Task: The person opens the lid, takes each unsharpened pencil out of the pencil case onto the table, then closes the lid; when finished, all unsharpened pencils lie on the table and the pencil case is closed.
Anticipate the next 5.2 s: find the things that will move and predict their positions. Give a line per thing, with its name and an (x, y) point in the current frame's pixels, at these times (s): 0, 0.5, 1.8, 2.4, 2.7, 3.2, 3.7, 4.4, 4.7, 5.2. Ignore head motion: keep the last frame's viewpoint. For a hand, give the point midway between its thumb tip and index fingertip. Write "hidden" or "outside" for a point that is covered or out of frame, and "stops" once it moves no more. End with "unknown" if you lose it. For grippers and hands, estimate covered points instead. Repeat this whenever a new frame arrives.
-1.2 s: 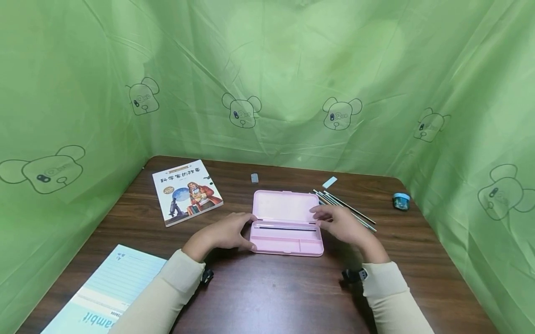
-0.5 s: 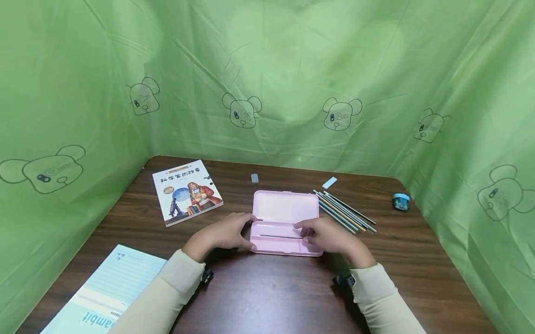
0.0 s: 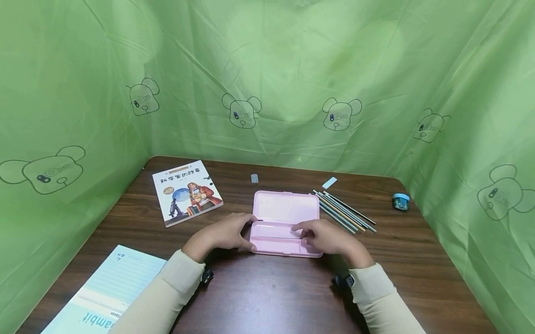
dark unsharpened pencil: (286, 238) (286, 238) (334, 211) (334, 215) stops
left hand: (254, 238) (254, 238) (255, 237) (254, 237) (255, 237) (254, 237) (253, 238) (253, 237) (261, 235) (283, 236)
right hand: (298, 238) (299, 237) (343, 213) (343, 213) (342, 213) (335, 213) (318, 206) (305, 230) (298, 235) (287, 232)

